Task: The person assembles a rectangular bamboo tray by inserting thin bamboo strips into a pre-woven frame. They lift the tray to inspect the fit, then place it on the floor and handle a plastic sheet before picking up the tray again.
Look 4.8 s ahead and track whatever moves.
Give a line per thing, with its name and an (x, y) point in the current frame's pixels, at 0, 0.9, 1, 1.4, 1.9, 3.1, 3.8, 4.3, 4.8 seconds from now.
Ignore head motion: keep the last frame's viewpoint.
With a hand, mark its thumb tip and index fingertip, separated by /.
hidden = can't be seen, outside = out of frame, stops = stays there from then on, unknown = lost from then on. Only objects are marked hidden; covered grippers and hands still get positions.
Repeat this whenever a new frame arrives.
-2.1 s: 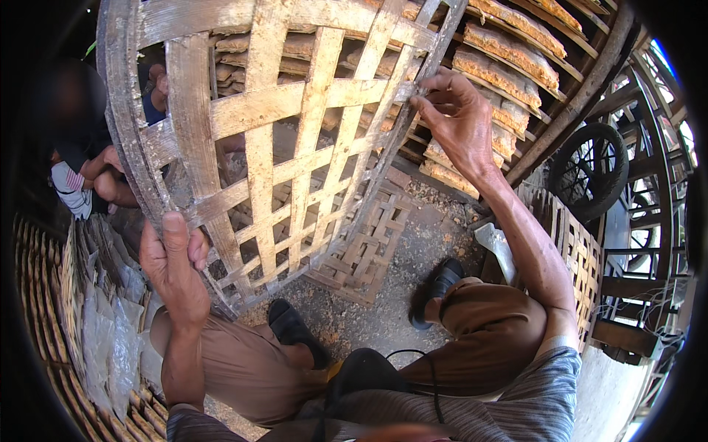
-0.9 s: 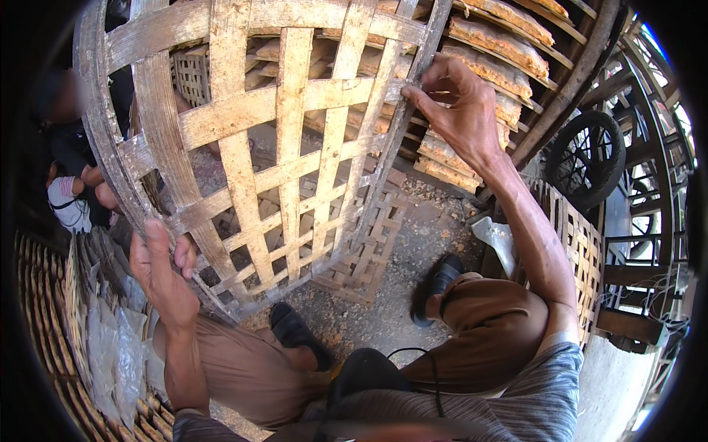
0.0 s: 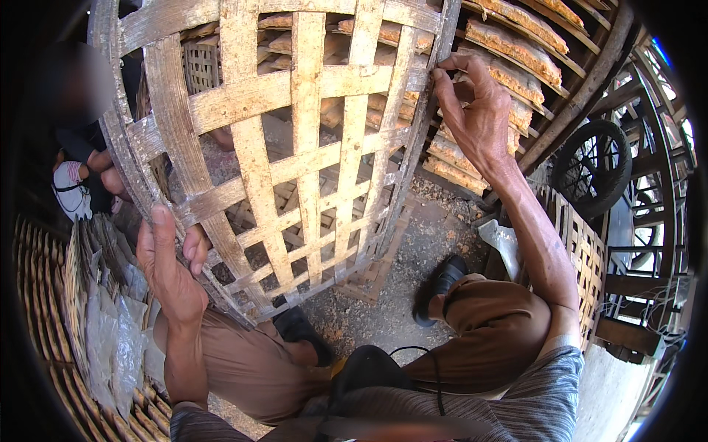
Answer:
woven bamboo lattice tray: (288, 122) (276, 117) (271, 117) (268, 110) (253, 108) (260, 104) (247, 112) (243, 109) (237, 106)
left hand: (151, 212)/(177, 200) (150, 215)/(175, 208) (149, 214)/(175, 209) (145, 216)/(172, 213) (132, 207)/(163, 201) (129, 209)/(160, 202) (121, 212)/(152, 194) (117, 214)/(149, 193) (111, 215)/(145, 190)
right hand: (439, 81)/(438, 64) (407, 110)/(411, 81) (406, 109)/(410, 81) (404, 115)/(405, 91) (399, 121)/(399, 102) (410, 102)/(409, 84) (404, 112)/(405, 64) (395, 122)/(398, 95) (397, 114)/(399, 93)

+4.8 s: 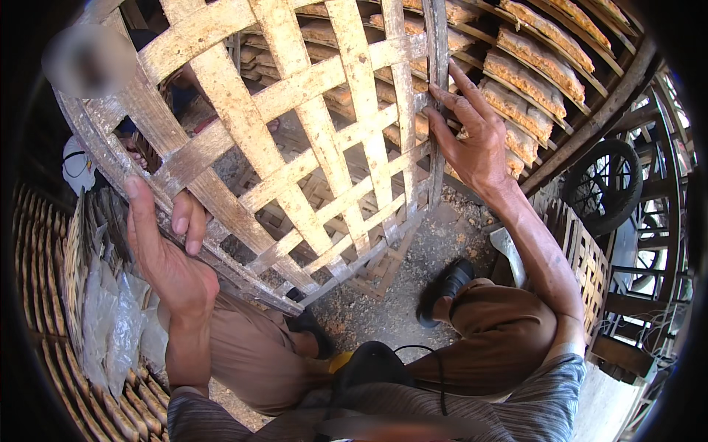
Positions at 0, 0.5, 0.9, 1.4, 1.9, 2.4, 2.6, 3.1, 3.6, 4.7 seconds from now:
woven bamboo lattice tray: (277, 83) (277, 78) (284, 71) (256, 80) (264, 78) (255, 77) (254, 77) (262, 79) (286, 85) (250, 84)
left hand: (126, 184)/(166, 160) (125, 181)/(165, 156) (110, 175)/(139, 144) (89, 192)/(114, 156) (95, 193)/(122, 158) (93, 185)/(119, 154) (92, 185)/(116, 154) (93, 174)/(118, 144) (102, 168)/(131, 138) (92, 173)/(113, 146)
right hand: (430, 113)/(434, 92) (434, 112)/(447, 104) (441, 97)/(449, 72) (432, 116)/(439, 80) (430, 116)/(432, 78) (426, 124)/(432, 94) (429, 128)/(432, 110) (446, 127)/(456, 96) (443, 113)/(439, 97) (430, 146)/(432, 126)

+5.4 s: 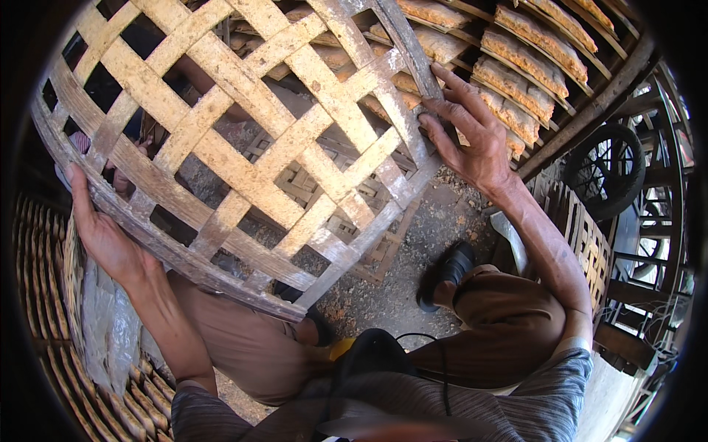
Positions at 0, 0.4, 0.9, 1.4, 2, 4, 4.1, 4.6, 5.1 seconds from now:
woven bamboo lattice tray: (227, 69) (227, 67) (228, 74) (226, 72) (221, 134) (383, 91) (385, 94) (386, 93) (380, 88)
left hand: (78, 175)/(99, 143) (79, 168)/(102, 136) (84, 168)/(108, 143) (81, 173)/(100, 147) (72, 160)/(90, 134) (246, 164)/(269, 129) (250, 164)/(274, 131) (244, 153)/(276, 149) (244, 157)/(273, 136)
right hand: (426, 122)/(424, 100) (424, 126)/(424, 112) (445, 119)/(438, 90) (451, 139)/(451, 124) (458, 130)/(452, 104) (321, 6)/outside (328, 12)/outside (302, 44)/outside (294, 90)/(259, 34)

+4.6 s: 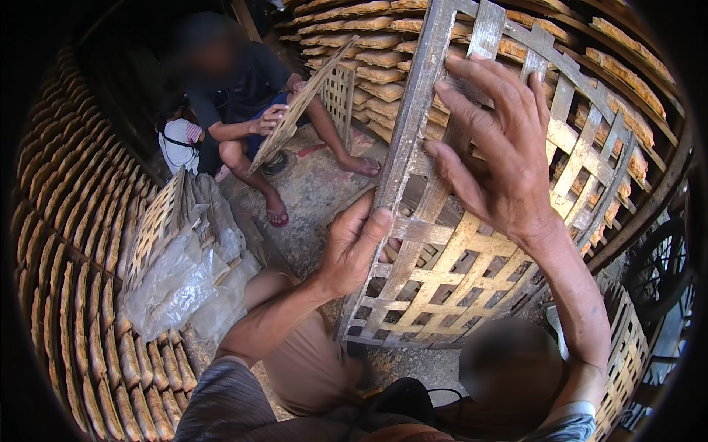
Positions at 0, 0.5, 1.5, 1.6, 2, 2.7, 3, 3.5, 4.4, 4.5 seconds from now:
woven bamboo lattice tray: (485, 190) (481, 186) (465, 170) (462, 173) (442, 186) (420, 197) (415, 199) (406, 209) (399, 211) (398, 213)
left hand: (382, 207)/(401, 210) (380, 209)/(400, 200) (354, 190)/(388, 195) (353, 189)/(387, 194) (341, 172)/(378, 180) (327, 165)/(354, 159) (321, 157)/(351, 150) (307, 147)/(338, 149) (299, 145)/(335, 151) (297, 143)/(332, 150)
right hand: (439, 145)/(438, 98) (427, 174)/(416, 131) (401, 227)/(389, 210) (400, 234)/(386, 217) (384, 273)/(367, 249) (380, 303)/(357, 286) (378, 316)/(355, 297) (384, 342)/(355, 321) (383, 344)/(361, 325) (381, 343)/(361, 328)

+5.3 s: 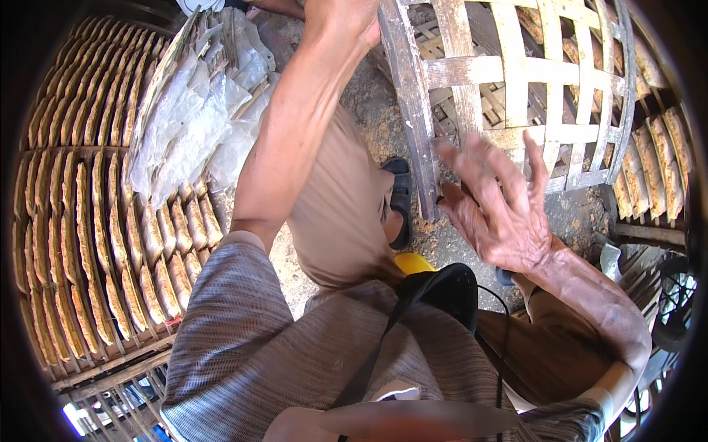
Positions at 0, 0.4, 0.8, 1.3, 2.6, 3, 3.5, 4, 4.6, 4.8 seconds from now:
woven bamboo lattice tray: (514, 28) (494, 15) (488, 2) outside outside outside outside outside outside outside
right hand: (455, 220)/(455, 196) (448, 209)/(436, 197) (456, 192)/(446, 195) (562, 143)/(561, 169) (638, 116)/(645, 108) (551, 144)/(593, 81) (527, 186)/(536, 108) (483, 199)/(470, 120) (561, 93)/(604, 28) (516, 115)/(555, 29)

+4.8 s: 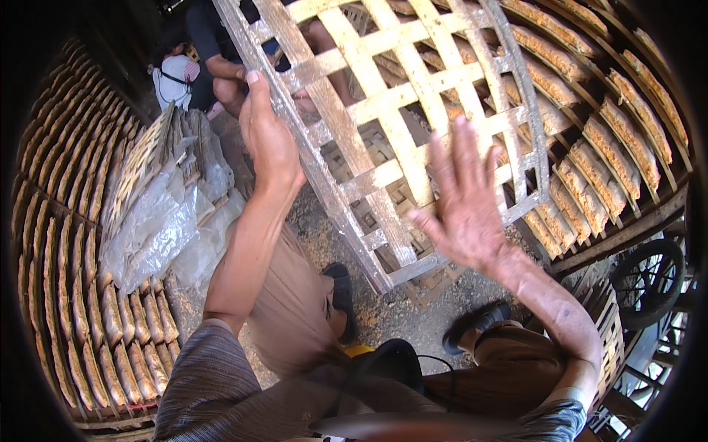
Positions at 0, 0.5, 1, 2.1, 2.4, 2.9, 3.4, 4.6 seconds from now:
woven bamboo lattice tray: (387, 83) (429, 84) (454, 124) (459, 114) (465, 126) (476, 132) (438, 124) (396, 172)
left hand: (250, 77)/(286, 68) (295, 91)/(339, 98) (345, 115)/(377, 121) (324, 118)/(356, 127) (339, 125)/(368, 139) (362, 126)/(389, 135) (307, 104)/(323, 99) (272, 93)/(287, 93)
right hand: (405, 212)/(429, 135) (415, 156)/(455, 85) (418, 151)/(452, 74) (485, 113)/(521, 59) (467, 116)/(521, 54) (431, 171)/(442, 90) (566, 112)/(551, 112) (507, 173)/(497, 180)

